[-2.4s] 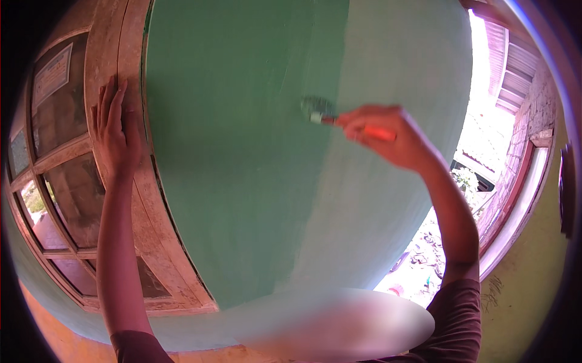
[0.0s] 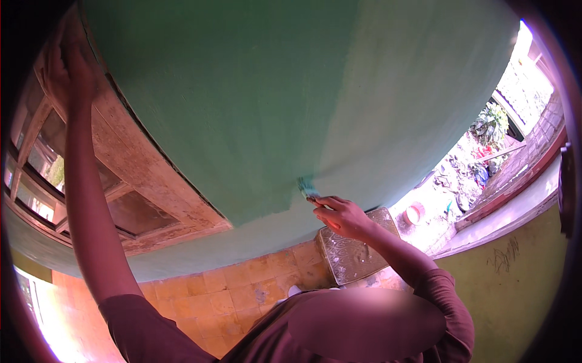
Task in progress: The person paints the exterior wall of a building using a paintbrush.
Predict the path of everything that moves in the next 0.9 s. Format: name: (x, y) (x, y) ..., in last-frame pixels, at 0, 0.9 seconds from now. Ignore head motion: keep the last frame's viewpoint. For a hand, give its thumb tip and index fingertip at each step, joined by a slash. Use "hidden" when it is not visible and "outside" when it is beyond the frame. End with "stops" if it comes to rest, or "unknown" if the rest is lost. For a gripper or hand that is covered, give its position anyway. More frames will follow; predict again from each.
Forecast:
paintbrush with orange handle: (311, 196) (306, 162)
right hand: (322, 219)/(319, 213) (320, 194)/(313, 185)

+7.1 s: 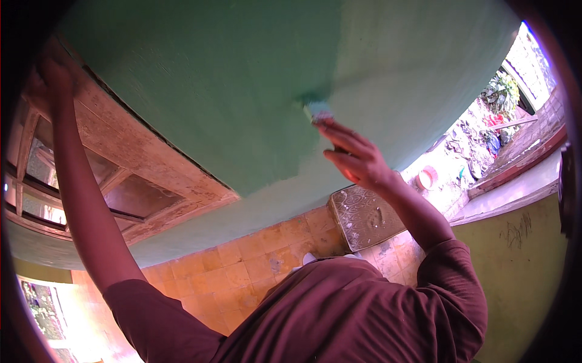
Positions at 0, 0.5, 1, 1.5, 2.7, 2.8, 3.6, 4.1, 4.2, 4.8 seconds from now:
paintbrush with orange handle: (323, 118) (313, 142) (312, 190) (319, 142) (321, 115) (335, 45) (317, 207) (289, 334) (284, 349) outside
right hand: (334, 153)/(332, 152) (319, 176)/(309, 170) (319, 208)/(310, 203) (336, 169)/(321, 167) (329, 123)/(320, 121) (336, 53)/(324, 45) (314, 200)/(315, 200) (274, 324)/(280, 325) (265, 343)/(274, 343) outside

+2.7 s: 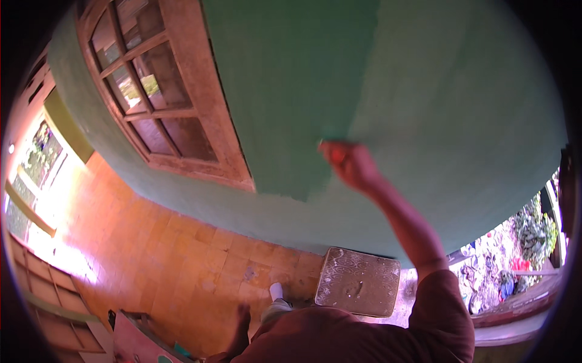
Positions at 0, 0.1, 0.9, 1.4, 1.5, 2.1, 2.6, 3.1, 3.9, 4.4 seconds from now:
paintbrush with orange handle: (326, 147) (344, 99) (301, 231) (210, 316) (196, 324) (149, 349) outside outside outside outside
left hand: (248, 306)/(245, 304) (255, 336)/(251, 333) outside/(226, 362) outside outside outside outside outside outside outside
right hand: (329, 156)/(322, 150) (343, 105)/(336, 96) (303, 223)/(303, 223) (206, 297)/(210, 303) (187, 304)/(193, 312) (137, 337)/(144, 341) outside outside outside outside

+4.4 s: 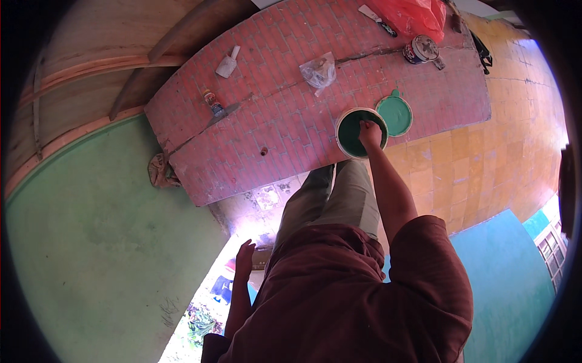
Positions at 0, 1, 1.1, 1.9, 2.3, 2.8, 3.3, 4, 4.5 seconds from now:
paintbrush with orange handle: (365, 121) (372, 136) (373, 137) (383, 140) (375, 137) (359, 142) (364, 143) (424, 224) (397, 340)
left hand: (250, 245)/(251, 240) (245, 238)/(243, 230) (245, 237)/(243, 230) (250, 226)/(246, 217) (261, 235)/(257, 225) (270, 253)/(268, 247) (277, 247)/(274, 240) (260, 181)/(260, 174) (270, 156)/(270, 157)
right hand: (360, 121)/(362, 124) (389, 141)/(383, 139) (391, 144)/(384, 141) (409, 148)/(397, 142) (381, 133)/(376, 135) (357, 139)/(356, 140) (386, 143)/(378, 141) (425, 249)/(431, 231) (388, 342)/(402, 343)

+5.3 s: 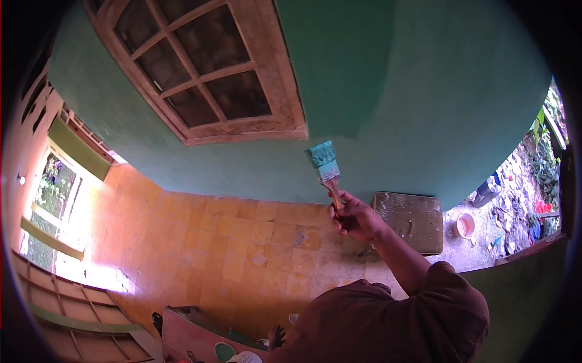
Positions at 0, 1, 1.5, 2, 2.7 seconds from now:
paintbrush with orange handle: (330, 176) (371, 146) (379, 124) (393, 69) (363, 156)
left hand: (280, 327)/(282, 326) (265, 249)/(266, 245) (270, 232)/(271, 229) (282, 230)/(284, 225) (272, 231)/(271, 234)
right hand: (341, 210)/(331, 195) (374, 155)/(371, 158) (380, 133)/(377, 137) (393, 84)/(388, 85) (362, 162)/(359, 167)

